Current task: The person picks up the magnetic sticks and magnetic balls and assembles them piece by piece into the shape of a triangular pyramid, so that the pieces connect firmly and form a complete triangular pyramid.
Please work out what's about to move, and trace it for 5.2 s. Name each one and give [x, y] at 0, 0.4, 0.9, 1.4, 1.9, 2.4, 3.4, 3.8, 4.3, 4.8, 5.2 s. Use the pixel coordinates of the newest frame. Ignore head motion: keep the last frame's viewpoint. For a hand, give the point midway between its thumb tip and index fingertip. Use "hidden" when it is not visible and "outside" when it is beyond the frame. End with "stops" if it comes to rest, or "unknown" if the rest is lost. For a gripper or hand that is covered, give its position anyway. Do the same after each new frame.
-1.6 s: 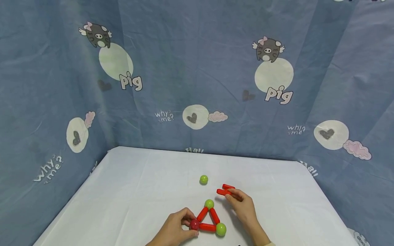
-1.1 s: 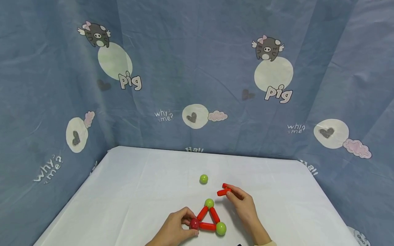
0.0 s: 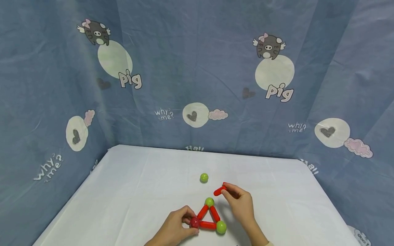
red magnetic stick: [219, 191] [215, 194] [211, 196] [211, 197] stops
right hand: [217, 186] [210, 189] [205, 192] [204, 194] [203, 195] [201, 197] [231, 184] [245, 185] [244, 189] [241, 192] [239, 192]

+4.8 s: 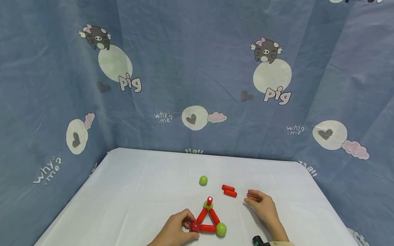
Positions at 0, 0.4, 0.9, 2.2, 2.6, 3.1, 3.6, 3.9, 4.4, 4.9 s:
red magnetic stick: [230, 193] [230, 193] [230, 193] [231, 192] [231, 190] [230, 189] [230, 189] [229, 189] [228, 189] [222, 197]
right hand: [240, 194] [238, 195] [234, 195] [226, 191] [227, 189] [227, 187] [227, 186] [227, 185] [225, 184] [216, 192]

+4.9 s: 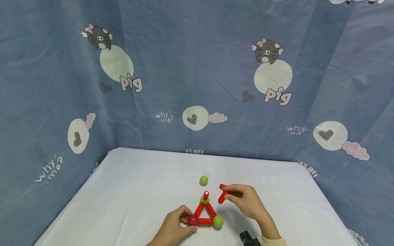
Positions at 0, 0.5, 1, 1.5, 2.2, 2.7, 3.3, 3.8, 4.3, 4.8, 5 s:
red magnetic stick: [223, 197] [220, 203] [219, 207] [218, 210] stops
right hand: [217, 192] [214, 199] [212, 203] [211, 205] [210, 207] [210, 209] [222, 193] [240, 185] [239, 191] stops

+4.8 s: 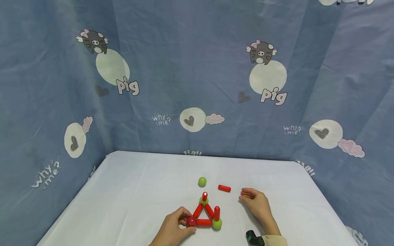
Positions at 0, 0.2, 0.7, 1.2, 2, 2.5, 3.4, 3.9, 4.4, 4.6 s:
red magnetic stick: [225, 189] [225, 189] [225, 189] [225, 189] [225, 188] [225, 187] [224, 182] [215, 185] [206, 194] [205, 196]
right hand: [235, 193] [234, 193] [227, 191] [224, 189] [221, 189] [222, 187] [222, 179] [213, 181] [203, 190] [201, 192]

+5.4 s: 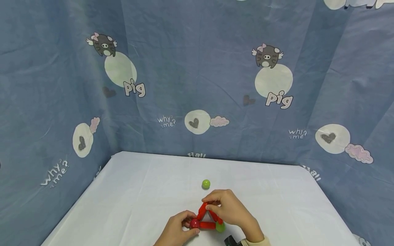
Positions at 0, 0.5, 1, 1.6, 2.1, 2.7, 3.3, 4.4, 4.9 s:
red magnetic stick: [220, 221] [220, 221] [220, 221] [220, 221] [220, 221] [220, 217] [217, 214] [214, 215] [214, 215]
red magnetic stick: [203, 208] [201, 212] stops
right hand: [198, 203] [196, 207] [195, 209] [194, 211] [199, 209] [215, 218] [211, 218] [200, 199] [202, 201]

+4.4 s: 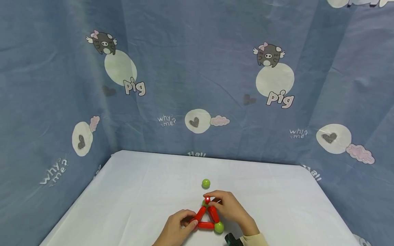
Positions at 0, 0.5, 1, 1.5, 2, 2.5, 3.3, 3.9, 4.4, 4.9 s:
right hand: [201, 199] [202, 201] [207, 197] [211, 195] [209, 192] [207, 189] [202, 186] [200, 184] [201, 184] [203, 185]

